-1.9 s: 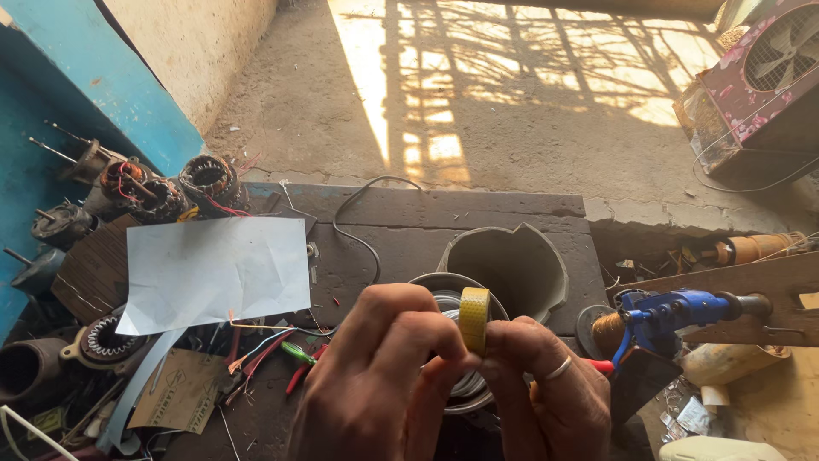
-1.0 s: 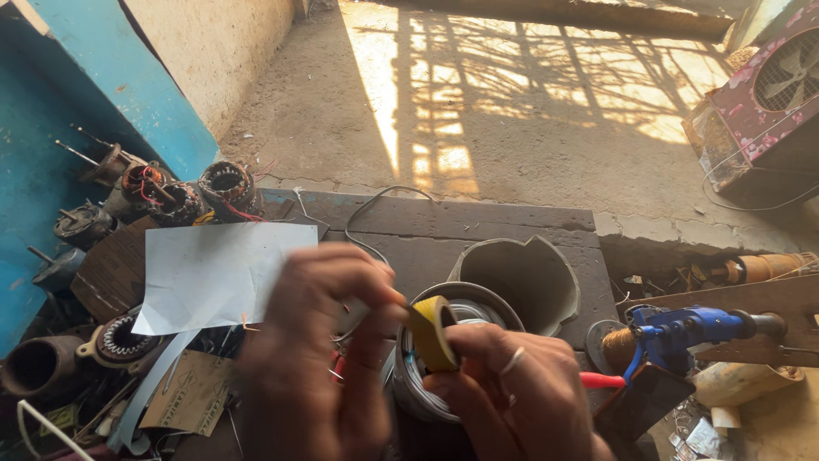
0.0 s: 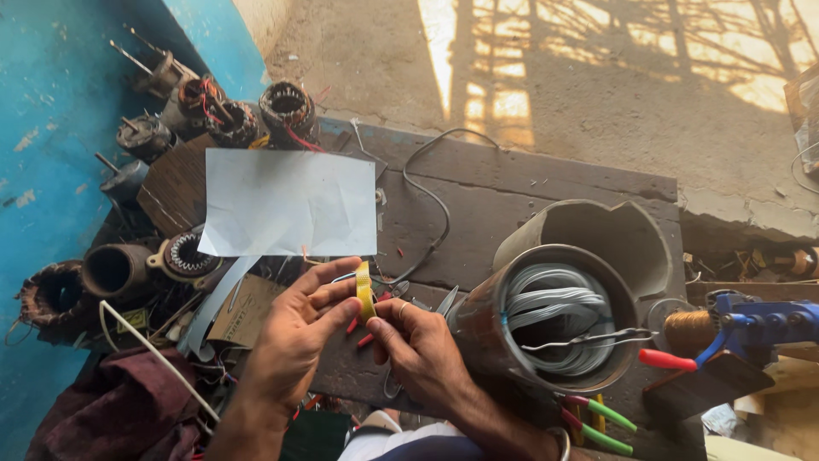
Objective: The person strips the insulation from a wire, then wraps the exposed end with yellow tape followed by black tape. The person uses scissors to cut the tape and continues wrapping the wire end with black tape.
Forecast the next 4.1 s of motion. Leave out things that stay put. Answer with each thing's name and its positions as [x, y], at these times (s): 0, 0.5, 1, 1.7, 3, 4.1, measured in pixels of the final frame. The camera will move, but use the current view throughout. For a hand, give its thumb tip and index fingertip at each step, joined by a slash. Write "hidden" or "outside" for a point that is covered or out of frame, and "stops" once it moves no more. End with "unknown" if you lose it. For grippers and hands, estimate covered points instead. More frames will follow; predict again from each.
yellow tape roll: [365, 293] [341, 277] [338, 282] [358, 267] [371, 254] [444, 277]
metal scissors: [422, 336] [417, 335] [435, 350] [442, 357] [400, 335] [458, 359]
left hand: [356, 302]/[358, 263] [349, 297]/[344, 256] [342, 302]/[339, 258] [346, 278]/[358, 232] [339, 287]/[374, 262] [401, 314]/[408, 307]
right hand: [372, 321]/[361, 319] [385, 364]/[391, 325] [439, 387]/[423, 338] [439, 402]/[455, 371] [394, 399]/[404, 364] [486, 431]/[464, 406]

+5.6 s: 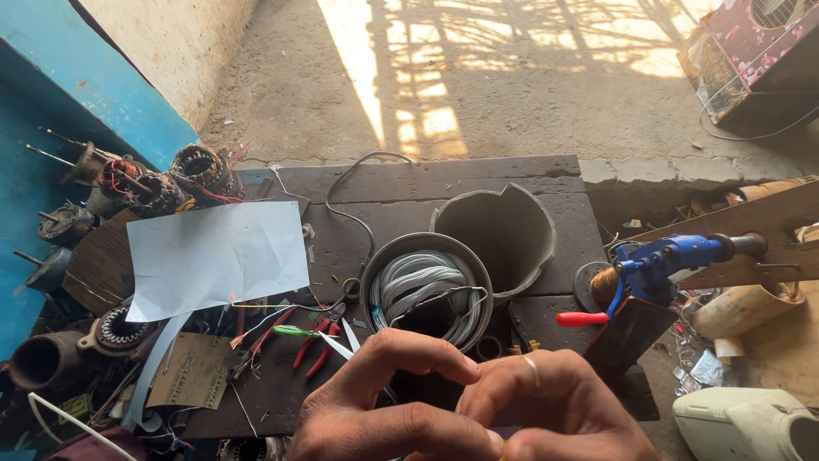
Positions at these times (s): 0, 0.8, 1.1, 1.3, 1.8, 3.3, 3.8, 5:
strip of yellow and black tape: [503, 452] hidden hidden hidden hidden hidden [464, 439] [469, 364]
black lead wire with twisted end: [438, 298] [438, 298] [438, 298] [438, 298] [438, 298] [438, 298] [438, 298] [453, 306]
left hand: [475, 460]/[485, 442] [450, 398]/[440, 392] [460, 379]/[443, 382] [461, 375]/[445, 384] [449, 390]/[451, 387] [439, 419]/[450, 430] [421, 401]/[435, 412] [425, 321]/[414, 301]
right hand: [511, 442]/[487, 429] [462, 409]/[465, 386] [462, 401]/[465, 388] [464, 409]/[465, 396] [477, 398]/[479, 376] [454, 438]/[448, 394] [463, 455]/[481, 435] [487, 377]/[483, 360]

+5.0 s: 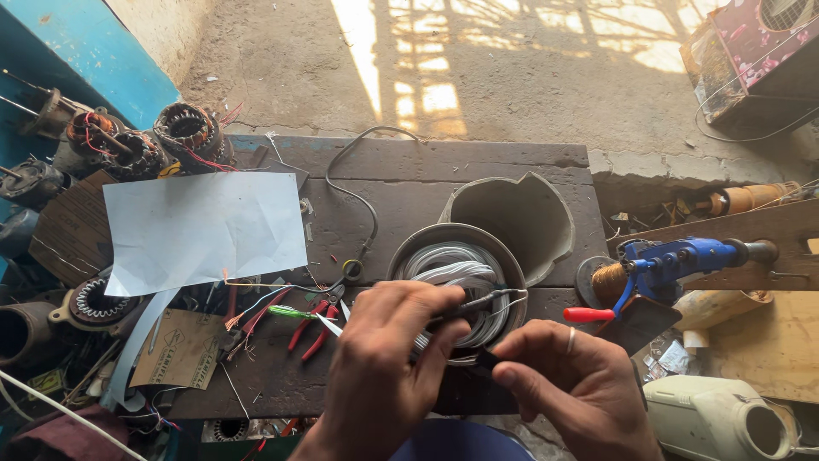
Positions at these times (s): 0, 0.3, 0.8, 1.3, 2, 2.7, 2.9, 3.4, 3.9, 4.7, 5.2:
strip of yellow and black tape: [488, 362] [472, 331] [457, 334] [467, 362] [457, 367] [462, 301] [454, 293] [479, 365] [463, 379] [480, 362] [457, 369]
black lead wire with twisted end: [479, 303] [480, 303] [475, 309] [485, 316] [453, 332] [457, 337] [455, 330] [488, 342] [458, 344] [487, 338] [456, 333]
left hand: [461, 322]/[449, 300] [450, 327]/[451, 307] [419, 332]/[436, 284] [425, 341]/[438, 327] [444, 345]/[444, 341] [455, 355]/[429, 316] [458, 342]/[446, 322] [452, 367]/[456, 357] [436, 341]/[448, 346] [451, 362]/[457, 357] [432, 337]/[446, 345]
right hand: [506, 377]/[501, 358] [487, 343]/[480, 329] [467, 333]/[464, 323] [477, 354]/[467, 351] [459, 362]/[441, 340] [475, 288]/[464, 277] [471, 294]/[465, 292] [497, 314]/[469, 266] [449, 358]/[445, 354] [473, 273]/[453, 256] [448, 351]/[445, 344]

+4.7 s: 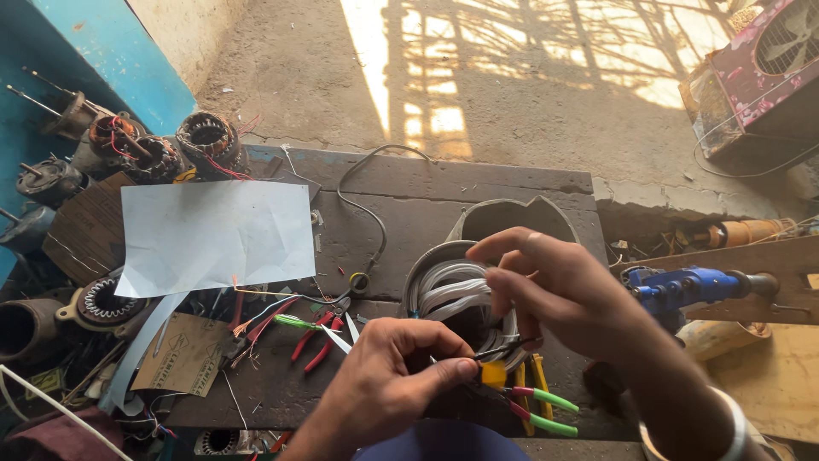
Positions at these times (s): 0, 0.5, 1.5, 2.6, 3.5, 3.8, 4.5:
strip of yellow and black tape: [493, 373] [474, 377] [493, 385] [449, 299] [461, 286] [468, 313] [467, 310]
black lead wire with twisted end: [499, 350] [468, 343] [499, 353] [486, 356] [481, 356] [489, 354] [489, 354]
left hand: [465, 372]/[470, 367] [447, 345]/[460, 354] [469, 373]/[479, 376] [477, 367]/[475, 351] [470, 371]/[465, 348] [473, 366]/[468, 357] [472, 368]/[469, 358]
right hand: [489, 285]/[469, 268] [464, 360]/[462, 353] [514, 306]/[496, 284] [468, 316]/[481, 325] [472, 312]/[481, 313] [475, 310]/[467, 314] [479, 307]/[489, 310]

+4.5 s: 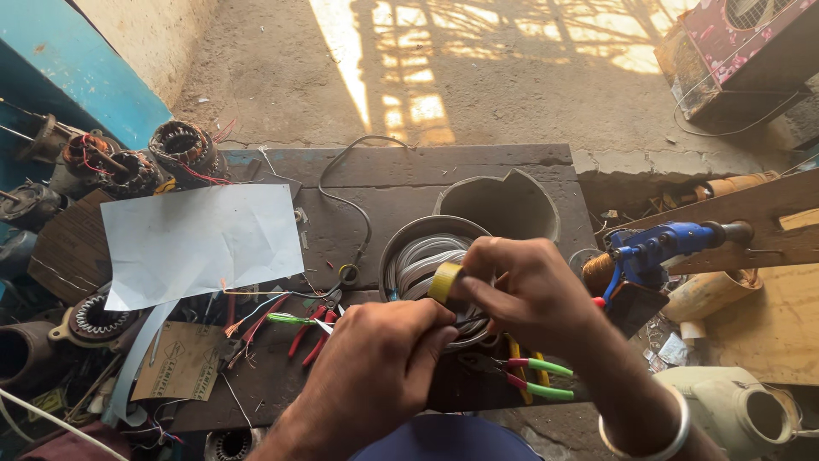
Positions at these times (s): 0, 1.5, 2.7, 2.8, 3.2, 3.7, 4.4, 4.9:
strip of yellow and black tape: [444, 284] [433, 260] [460, 341] [464, 340] [462, 277] [468, 337] [426, 254] [470, 316]
black lead wire with twisted end: [466, 323] [455, 305] [465, 314] [474, 313] [467, 308] [472, 311] [455, 300] [477, 305]
left hand: [449, 337]/[447, 329] [441, 319]/[440, 307] [450, 322]/[450, 314] [454, 321]/[457, 329] [450, 325]/[448, 318] [455, 319]/[452, 317] [445, 315]/[442, 294] [455, 313]/[458, 332]
right hand: [455, 280]/[465, 282] [443, 283]/[447, 294] [462, 280]/[455, 274] [475, 314]/[467, 284] [459, 262]/[459, 268] [466, 283]/[455, 264] [436, 279]/[461, 292] [472, 311]/[471, 292]

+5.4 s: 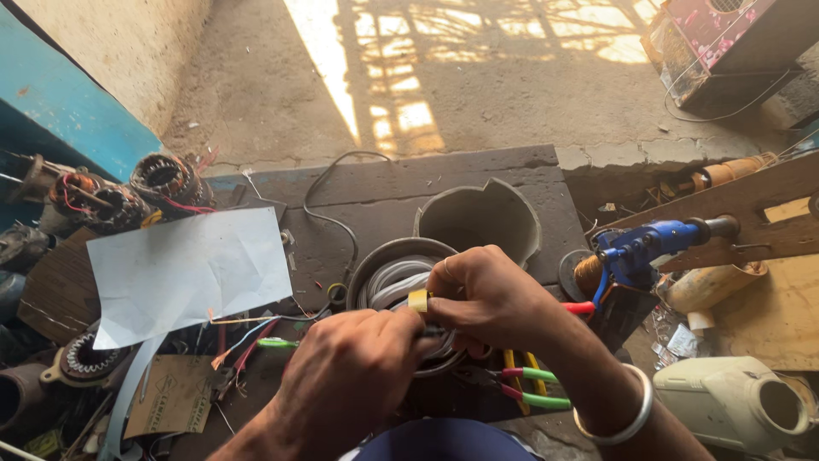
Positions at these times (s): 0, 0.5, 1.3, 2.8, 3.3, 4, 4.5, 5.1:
strip of yellow and black tape: [418, 301] [437, 353] [411, 284] [458, 341] [433, 292] [463, 336] [439, 364] [450, 285]
black lead wire with twisted end: [435, 332] [450, 339] [435, 334] [437, 334] [440, 333] [437, 341] [452, 332] [450, 335]
left hand: [427, 345]/[416, 325] [431, 340]/[439, 358] [418, 339]/[422, 306] [431, 335]/[433, 361] [428, 346]/[424, 319] [430, 345]/[431, 352] [434, 343]/[434, 329] [445, 358]/[435, 339]
right hand: [418, 303]/[452, 320] [459, 333]/[448, 309] [421, 299]/[443, 314] [448, 351]/[451, 316] [433, 303]/[445, 313] [461, 329]/[466, 323] [442, 304]/[436, 304] [457, 305]/[463, 302]

